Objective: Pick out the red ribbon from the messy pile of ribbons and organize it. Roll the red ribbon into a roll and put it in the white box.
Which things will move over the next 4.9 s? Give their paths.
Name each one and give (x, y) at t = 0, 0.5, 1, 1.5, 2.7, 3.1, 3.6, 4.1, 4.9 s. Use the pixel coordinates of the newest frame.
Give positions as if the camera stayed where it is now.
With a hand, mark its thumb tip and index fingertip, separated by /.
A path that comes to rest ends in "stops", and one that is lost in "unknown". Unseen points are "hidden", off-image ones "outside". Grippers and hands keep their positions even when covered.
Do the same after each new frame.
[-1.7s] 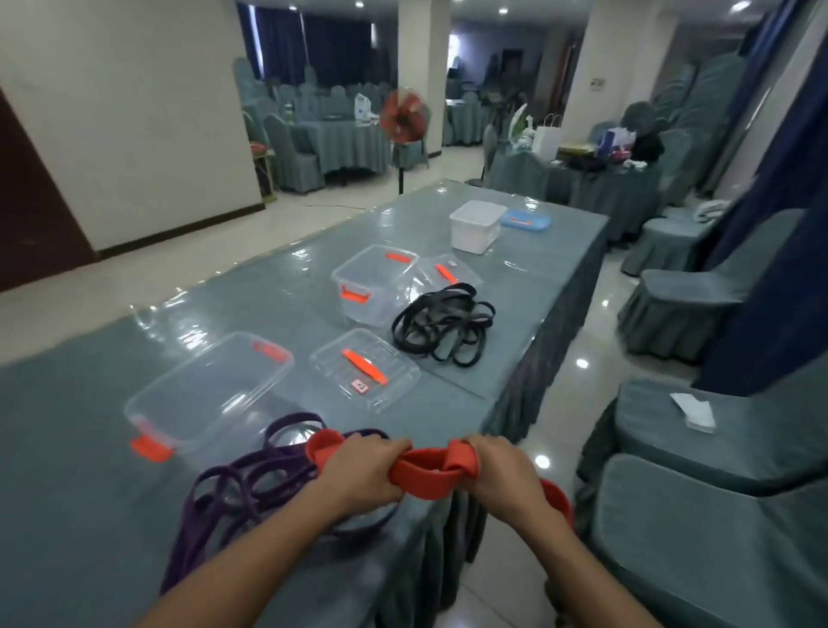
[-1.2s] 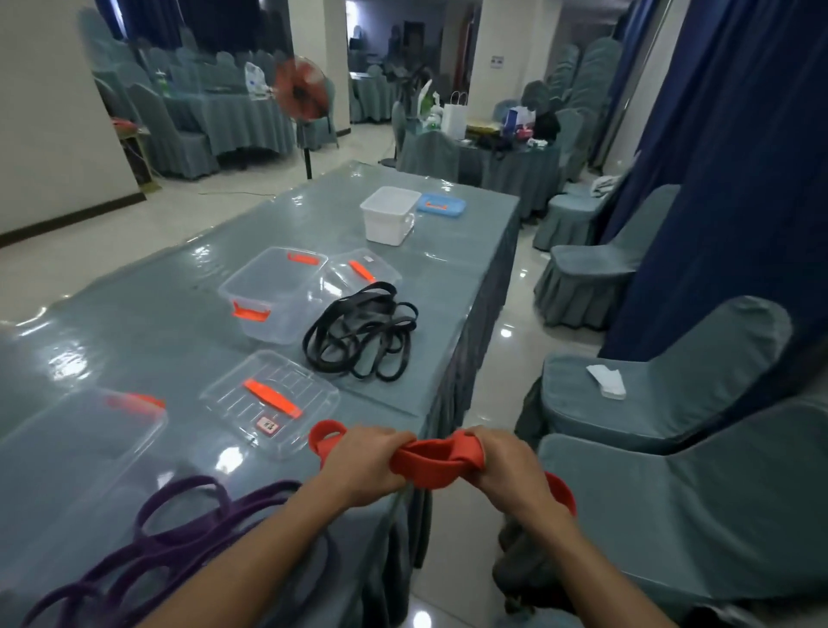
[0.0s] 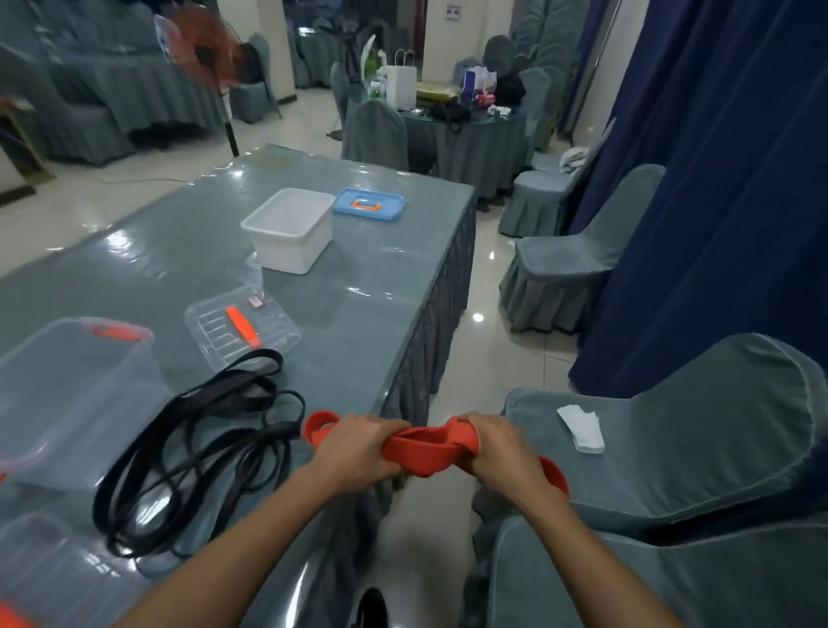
red ribbon: (431, 447) (412, 348) (455, 293) (430, 256) (356, 251) (354, 246) (360, 249) (367, 171) (377, 133)
left hand: (403, 463)/(413, 427) (389, 357)/(395, 338) (446, 298)/(443, 284) (423, 260)/(417, 254) (371, 262)/(345, 241) (361, 262)/(337, 238) (387, 250)/(366, 245) (348, 145)/(335, 133) (331, 66)/(323, 60)
right hand: (451, 453)/(450, 426) (428, 351)/(427, 332) (473, 293)/(467, 281) (445, 250)/(438, 245) (387, 244)/(359, 231) (386, 233)/(360, 229) (377, 231)/(371, 234) (346, 134)/(343, 129) (344, 61)/(340, 56)

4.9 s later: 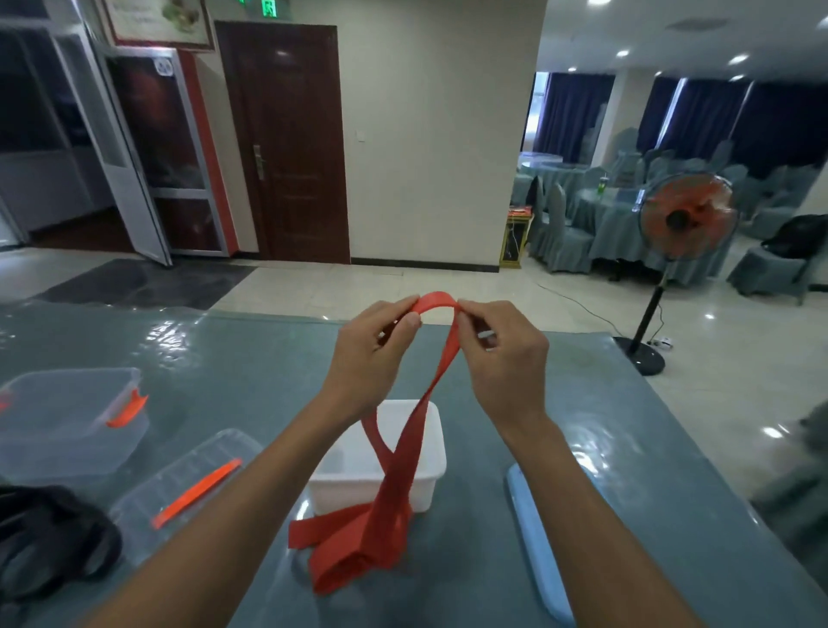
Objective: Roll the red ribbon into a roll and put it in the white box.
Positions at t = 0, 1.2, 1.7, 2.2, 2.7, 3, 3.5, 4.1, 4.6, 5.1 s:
red ribbon: (395, 486) (369, 537) (399, 543) (392, 542) (360, 534) (390, 526) (373, 539) (395, 527) (385, 526) (383, 526)
left hand: (410, 313)/(421, 297) (415, 430)/(434, 430) (428, 442)/(428, 430) (418, 435)/(421, 426) (413, 463)/(407, 457) (421, 439)/(423, 410) (410, 450)/(412, 426) (415, 446)/(411, 409) (415, 450)/(417, 414) (410, 455)/(414, 423)
right hand: (464, 315)/(465, 304) (438, 447)/(428, 424) (444, 416)/(442, 424) (411, 429)/(406, 438) (422, 458)/(410, 425) (434, 436)/(422, 416) (413, 461)/(408, 428) (425, 448)/(426, 425) (428, 452)/(423, 426) (425, 462)/(427, 421)

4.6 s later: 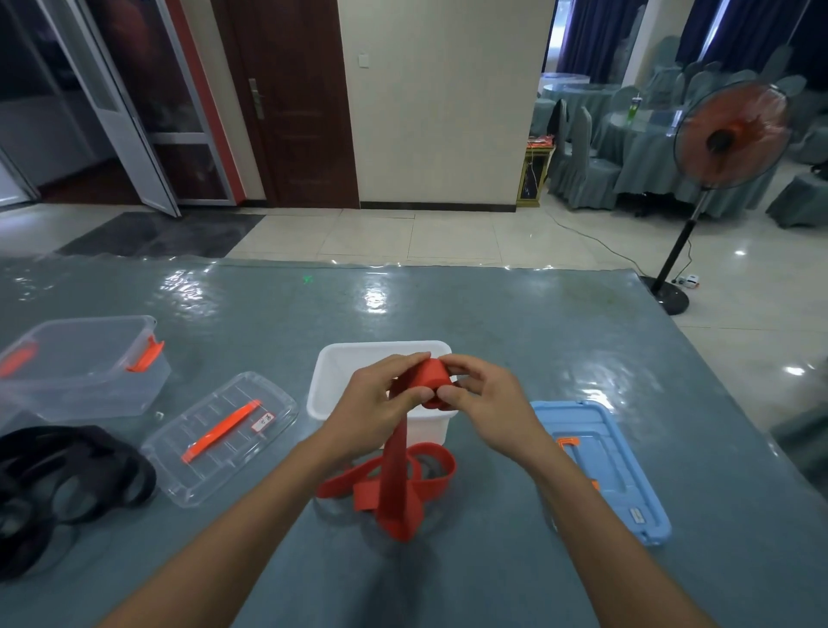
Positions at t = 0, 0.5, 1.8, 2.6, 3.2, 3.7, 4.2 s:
red ribbon: (397, 460) (395, 459) (375, 373) (349, 379) (286, 399) (284, 395) (275, 380)
left hand: (426, 386)/(427, 351) (421, 392)/(425, 361) (389, 294)/(388, 268) (297, 298)/(296, 274) (266, 316)/(273, 300) (266, 325)/(274, 308) (255, 316)/(261, 294)
right hand: (440, 389)/(434, 363) (436, 399)/(438, 358) (356, 417)/(367, 404) (364, 417)/(381, 422) (306, 430)/(308, 412) (316, 407)/(299, 408) (291, 421)/(296, 404)

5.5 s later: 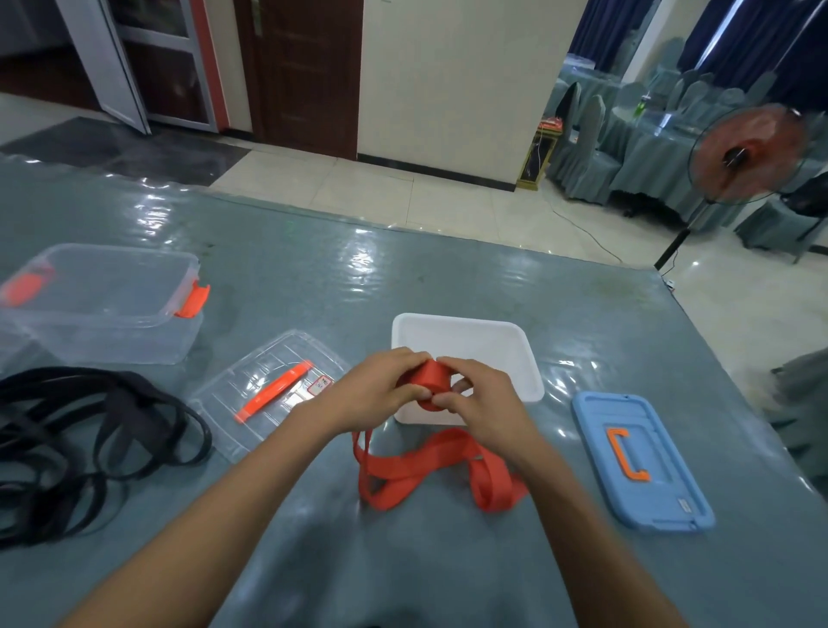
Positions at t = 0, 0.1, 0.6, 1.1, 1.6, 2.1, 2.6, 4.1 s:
red ribbon: (430, 447) (429, 445) (430, 443) (424, 424) (413, 417) (418, 410) (423, 403) (537, 285)
left hand: (428, 389)/(433, 378) (430, 381)/(437, 353) (427, 383)/(431, 355) (431, 376)/(430, 341) (423, 376)/(417, 333) (423, 383)/(426, 355) (434, 377)/(427, 340) (491, 210)/(482, 181)
right hand: (434, 398)/(427, 364) (442, 387)/(441, 354) (434, 383)/(436, 352) (447, 370)/(446, 346) (440, 373)/(447, 337) (438, 383)/(448, 337) (451, 377)/(459, 345) (568, 331)/(578, 325)

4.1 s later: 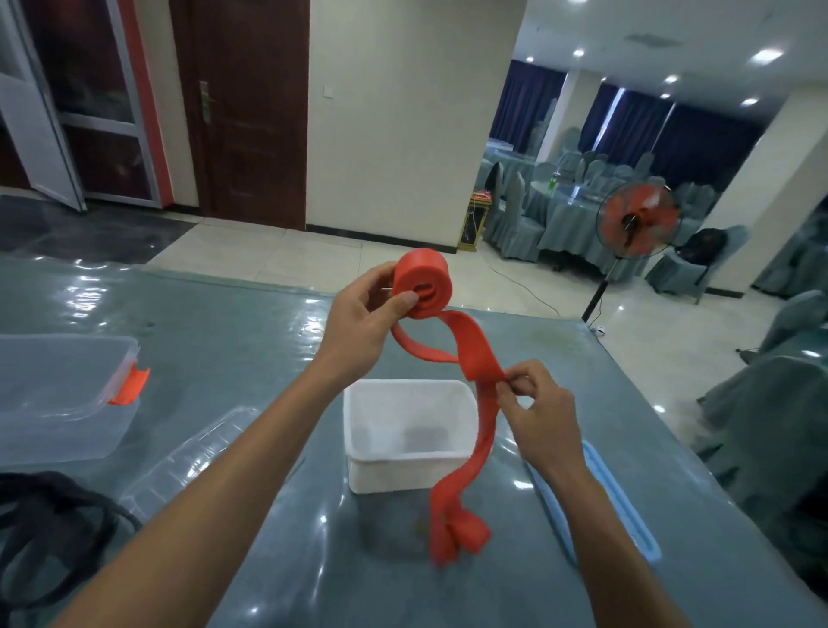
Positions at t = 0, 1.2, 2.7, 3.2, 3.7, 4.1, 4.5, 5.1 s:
red ribbon: (466, 350) (415, 426) (387, 470) (397, 464) (400, 452) (398, 446) stops
left hand: (418, 292)/(410, 266) (417, 350)/(417, 324) (407, 422)/(404, 391) (399, 434)/(405, 400) (394, 436)/(393, 400) (398, 431)/(393, 394) stops
right hand: (499, 387)/(505, 382) (441, 450)/(441, 441) (423, 431)/(425, 390) (418, 434)/(407, 403) (406, 433)/(413, 394) (418, 424)/(422, 399) stops

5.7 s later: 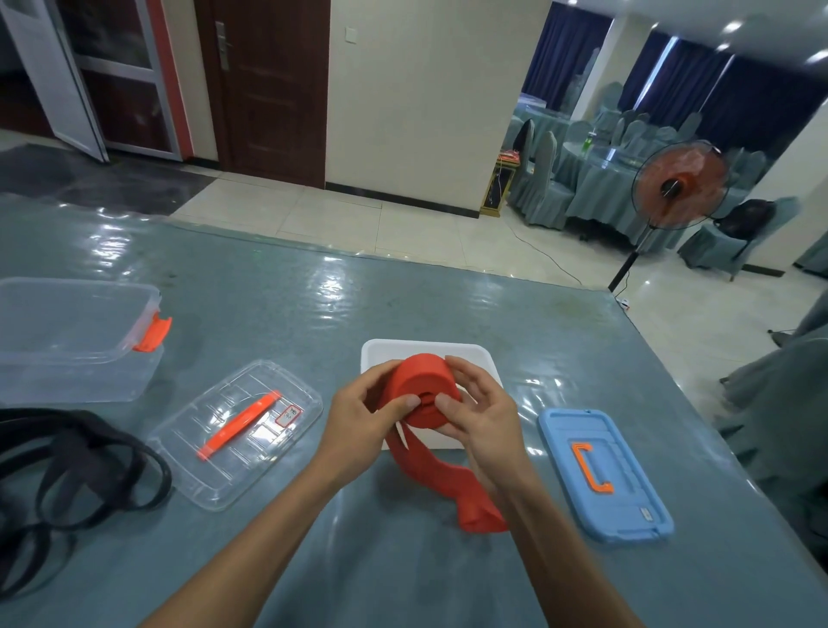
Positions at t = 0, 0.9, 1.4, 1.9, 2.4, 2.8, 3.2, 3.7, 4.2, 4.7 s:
red ribbon: (422, 408) (428, 407) (422, 405) (425, 414) (423, 403) (427, 396) (425, 395) (422, 392) (413, 376) (404, 329)
left hand: (419, 397)/(413, 362) (426, 394)/(416, 351) (421, 388)/(414, 345) (428, 399)/(426, 351) (415, 387)/(416, 354) (417, 393)/(420, 358) (417, 381)/(415, 343) (409, 373)/(406, 335) (397, 353)/(392, 317) (385, 305)/(379, 276)
right hand: (435, 399)/(446, 362) (452, 387)/(459, 357) (451, 389)/(460, 356) (446, 394)/(448, 357) (445, 390)/(453, 353) (449, 392)/(461, 363) (456, 385)/(456, 356) (448, 389)/(455, 356) (447, 385)/(455, 357) (382, 490)/(385, 452)

